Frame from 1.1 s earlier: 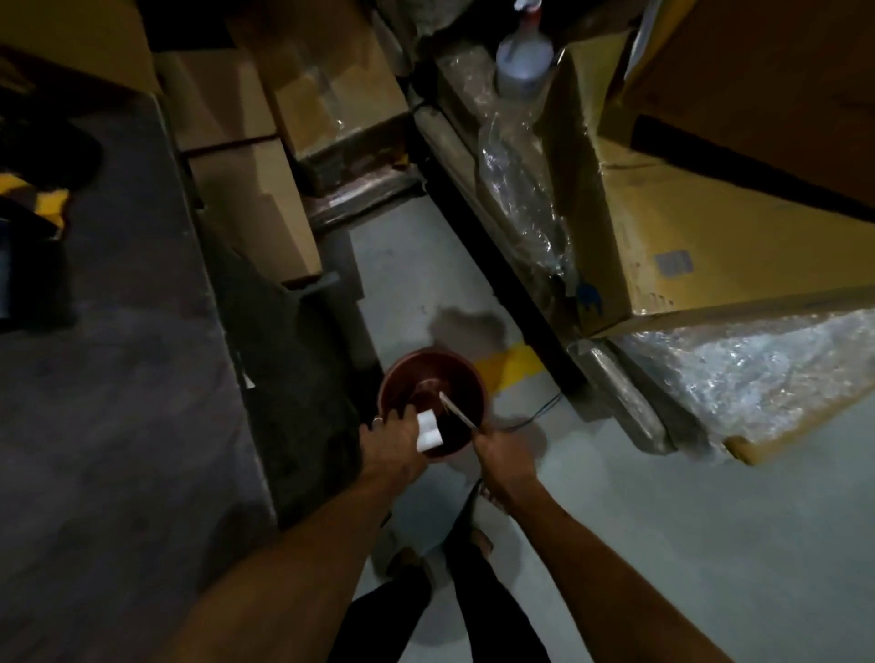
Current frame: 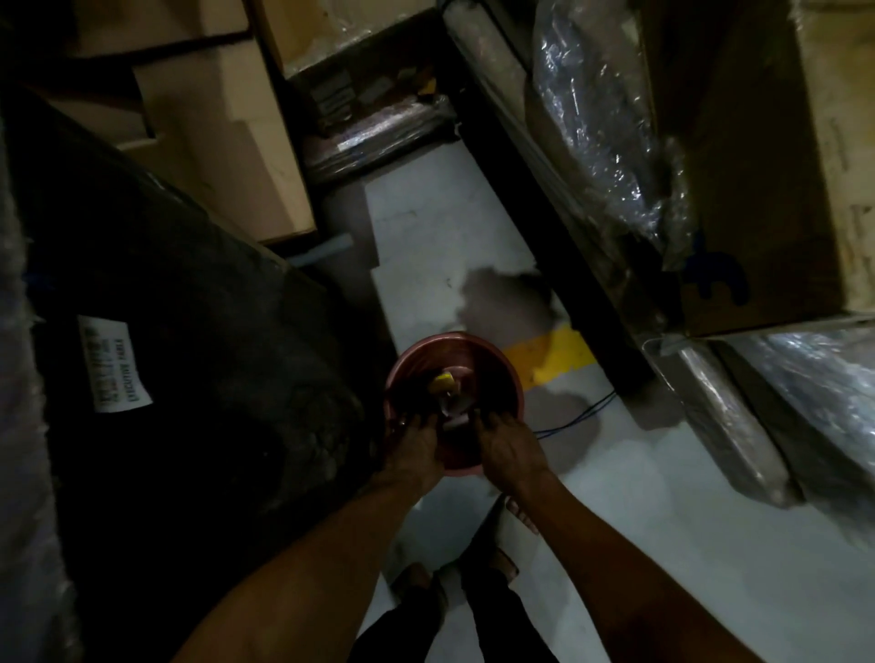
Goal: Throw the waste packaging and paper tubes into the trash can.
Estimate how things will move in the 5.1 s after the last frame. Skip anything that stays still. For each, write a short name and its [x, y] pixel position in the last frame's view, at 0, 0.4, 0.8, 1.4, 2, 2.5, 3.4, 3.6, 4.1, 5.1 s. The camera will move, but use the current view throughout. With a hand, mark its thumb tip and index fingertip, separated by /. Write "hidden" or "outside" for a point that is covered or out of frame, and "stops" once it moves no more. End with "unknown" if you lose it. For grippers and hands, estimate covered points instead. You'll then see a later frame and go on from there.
empty cardboard tape core: hidden hidden hidden outside outside outside outside outside outside [329, 528]
left hand: [446, 459]/[443, 421] [454, 469]/[448, 429] [362, 551]/[375, 428] unknown
right hand: [498, 470]/[482, 434] [485, 488]/[484, 422] [422, 575]/[437, 429] outside outside outside outside outside outside outside/[248, 465]

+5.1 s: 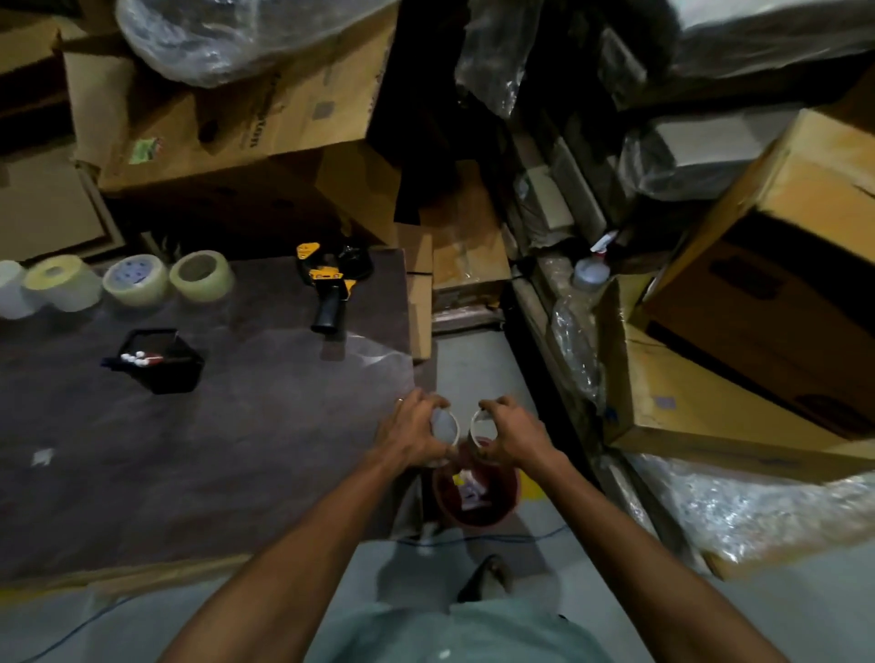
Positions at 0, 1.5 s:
left hand: [461, 455]/[448, 408] [485, 481]/[477, 462]
right hand: [471, 450]/[482, 403] [503, 490]/[507, 473]

